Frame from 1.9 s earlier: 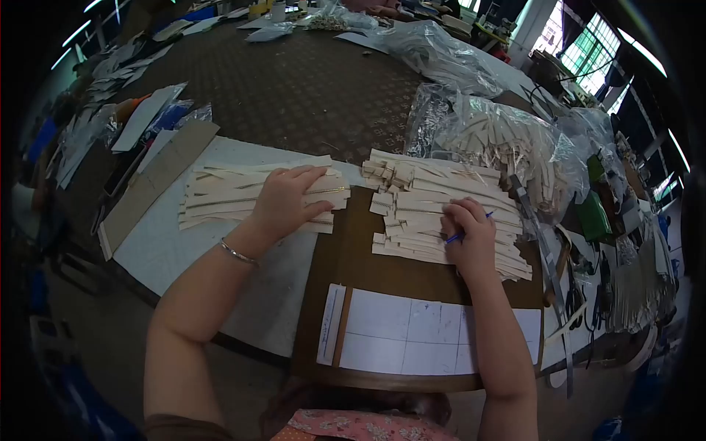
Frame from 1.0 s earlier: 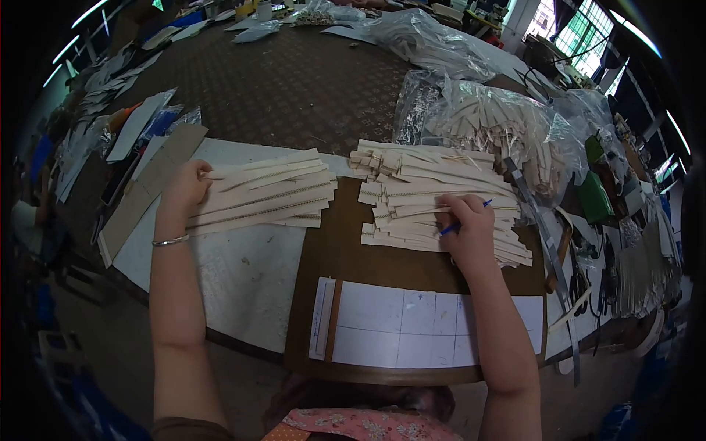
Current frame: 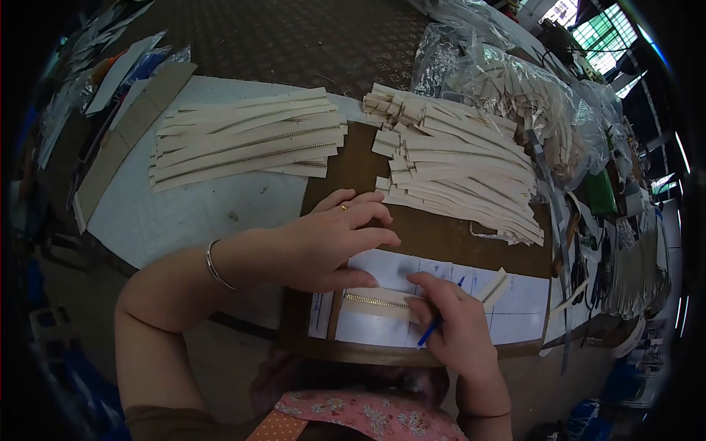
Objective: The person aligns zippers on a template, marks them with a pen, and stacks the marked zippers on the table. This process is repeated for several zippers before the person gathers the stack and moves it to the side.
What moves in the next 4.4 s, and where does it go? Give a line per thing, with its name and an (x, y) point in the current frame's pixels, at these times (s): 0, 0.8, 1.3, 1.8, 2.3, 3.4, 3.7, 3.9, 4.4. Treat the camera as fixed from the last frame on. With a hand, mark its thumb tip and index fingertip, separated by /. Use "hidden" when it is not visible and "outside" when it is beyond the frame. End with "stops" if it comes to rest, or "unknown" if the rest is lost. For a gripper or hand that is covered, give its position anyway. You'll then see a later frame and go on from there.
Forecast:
blue pen: (437, 319) (511, 309) (532, 311) (537, 308) (530, 310) (527, 314) (525, 313) (524, 314) (512, 318)
cream zipper with gold teeth: (414, 308) (436, 307) (455, 308) (459, 309) (456, 309) (456, 309) (455, 309) (455, 309) (453, 285)
left hand: (365, 285)/(390, 247) (356, 302)/(391, 248) (354, 306)/(387, 246) (351, 304)/(387, 245) (353, 305)/(385, 246) (350, 304)/(381, 245) (350, 304)/(381, 245) (349, 304)/(381, 246) (358, 265)/(384, 227)
right hand: (414, 304)/(411, 278) (496, 284)/(501, 274) (527, 286)/(531, 280) (532, 283)/(509, 298) (516, 283)/(505, 295) (512, 291)/(502, 306) (509, 291)/(504, 311) (509, 291)/(503, 312) (503, 284)/(503, 277)

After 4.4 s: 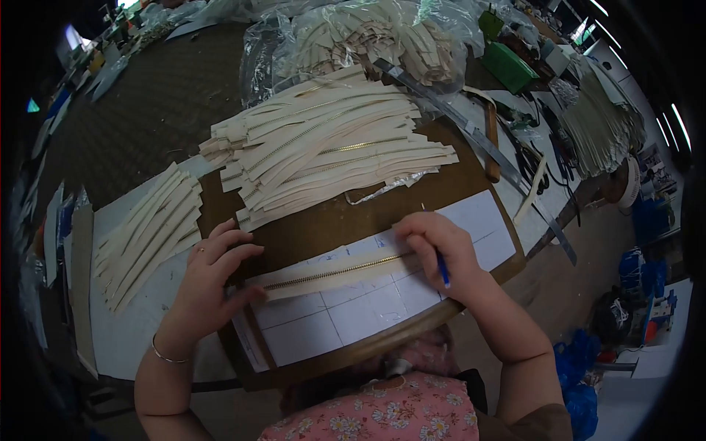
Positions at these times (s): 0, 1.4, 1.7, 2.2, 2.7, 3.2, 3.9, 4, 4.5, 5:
blue pen: (441, 266) (332, 173) (335, 178) (332, 178) (332, 177) (366, 212) (325, 342) (324, 342) (387, 317) (467, 258)
cream zipper with gold teeth: (346, 270) (342, 234) stops
cream zipper with gold teeth: hidden hidden hidden hidden hidden (282, 195) (309, 311) (306, 311) (322, 305) (341, 299)
cream zipper with gold teeth: hidden hidden hidden hidden hidden (294, 197) (344, 314) (344, 314) (349, 313) (360, 308)
left hand: (260, 296)/(257, 254) (262, 318)/(255, 252) (257, 320)/(252, 251) (261, 320)/(255, 252) (262, 321)/(256, 252) (258, 318)/(254, 252) (264, 318)/(256, 259) (272, 327)/(261, 260) (275, 331)/(267, 263) (274, 335)/(267, 264)
right hand: (407, 237)/(404, 229) (315, 162)/(304, 159) (328, 163)/(308, 160) (326, 165)/(305, 161) (320, 164)/(304, 162) (332, 183)/(305, 170) (303, 318)/(286, 312) (303, 319)/(285, 312) (347, 317)/(344, 283) (433, 247)/(438, 233)

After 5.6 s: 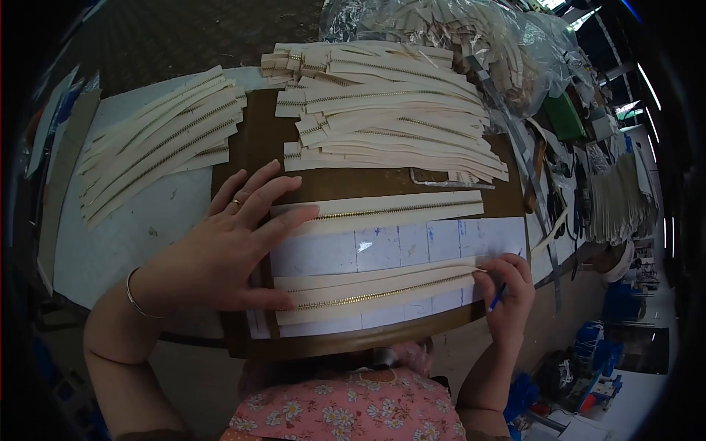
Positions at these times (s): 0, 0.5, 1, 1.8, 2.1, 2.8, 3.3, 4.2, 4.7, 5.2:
blue pen: (499, 293) (506, 309) (504, 301) (506, 291) (494, 284) (491, 283) (500, 287) (495, 281) (505, 277) (518, 252)
cream zipper with gold teeth: (386, 293) (392, 307) stops
right hand: (474, 276)/(487, 265) (492, 290)/(489, 290) (489, 284)/(485, 284) (483, 278)/(488, 267) (468, 271)/(474, 259) (470, 265)/(478, 258) (476, 277)/(485, 263) (479, 270)/(481, 258) (485, 266)/(487, 257) (513, 224)/(487, 249)

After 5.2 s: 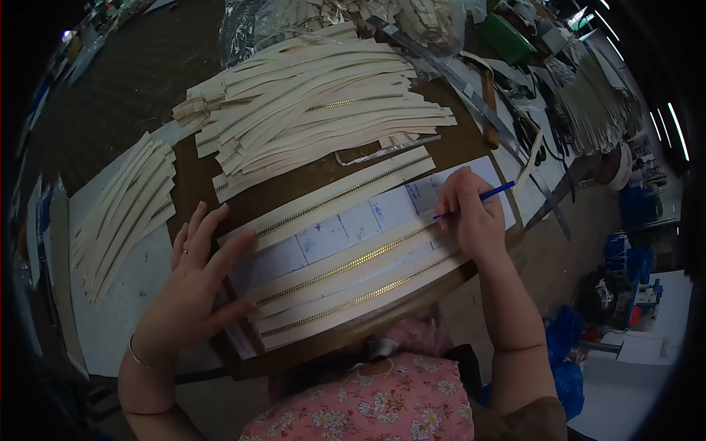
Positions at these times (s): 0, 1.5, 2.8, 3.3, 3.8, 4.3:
blue pen: (481, 197) (468, 208) (484, 249) (465, 255) (465, 258) (493, 234)
cream zipper with gold teeth: (355, 261) (354, 261) (338, 209) stops
cream zipper with gold teeth: (370, 294) (370, 294) (370, 294) (350, 286) (353, 286) (362, 280)
left hand: (254, 307)/(249, 238) (251, 309)/(246, 238) (258, 295)/(247, 233) (252, 307)/(248, 237) (265, 325)/(257, 243) (264, 328)/(259, 248)
right hand: (462, 169)/(446, 204) (430, 194)/(430, 221) (458, 234)/(456, 218) (435, 249)/(432, 238) (435, 249)/(435, 236) (475, 209)/(451, 223)

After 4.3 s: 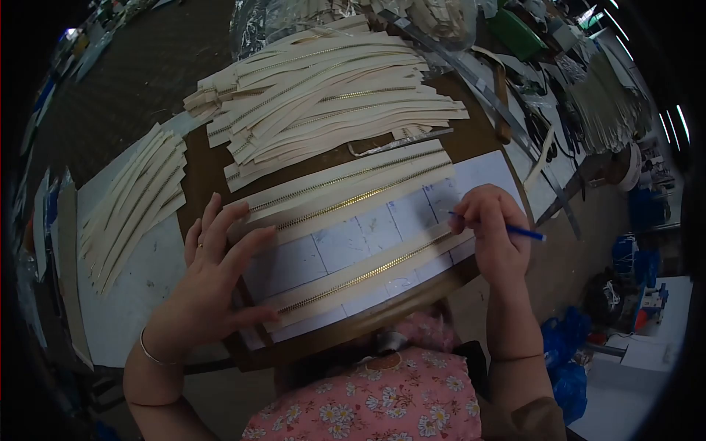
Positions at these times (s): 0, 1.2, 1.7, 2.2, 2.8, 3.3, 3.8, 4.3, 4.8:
blue pen: (505, 227) (500, 215) (496, 220) (493, 223) (506, 248) (500, 251) (519, 257) (491, 226) (327, 122)
cream zipper with gold teeth: (373, 272) (376, 273) (375, 274) (373, 276) (374, 274) (371, 274) (375, 271) (367, 228) (347, 206)
right hand: (488, 201)/(464, 215) (477, 188)/(462, 217) (472, 196)/(459, 218) (458, 200)/(454, 221) (477, 226)/(469, 246) (466, 229)/(464, 244) (487, 228)/(480, 230) (462, 205)/(466, 190) (305, 106)/(293, 91)

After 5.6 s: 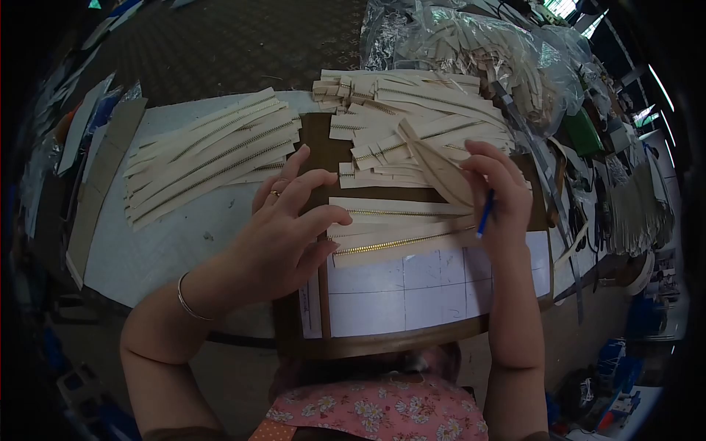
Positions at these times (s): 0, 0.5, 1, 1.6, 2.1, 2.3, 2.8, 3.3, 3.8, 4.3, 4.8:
blue pen: (487, 209) (412, 318) (441, 320) (514, 286) (534, 280) (535, 280) (530, 279) (536, 284) (529, 284) (542, 303) (515, 245)
cream zipper with gold teeth: (458, 185) (420, 294) (423, 300) (435, 291) (445, 291) (445, 291) (444, 290) (449, 291) (445, 291) (449, 291) (440, 245)
cream zipper with gold teeth: (439, 168) (428, 194) stops
left hand: (322, 244)/(340, 226) (338, 270)/(356, 230) (334, 301)/(362, 238) (332, 304)/(356, 239) (325, 304)/(350, 234) (327, 305)/(351, 235) unknown
right hand: (469, 168)/(466, 158) (379, 297)/(378, 273) (408, 295)/(413, 274) (505, 255)/(511, 250) (526, 257)/(507, 276) (529, 254)/(508, 270) (516, 253)/(503, 265) (532, 264)/(510, 286) (515, 260)/(502, 277) (537, 268)/(529, 270) (503, 216)/(513, 204)

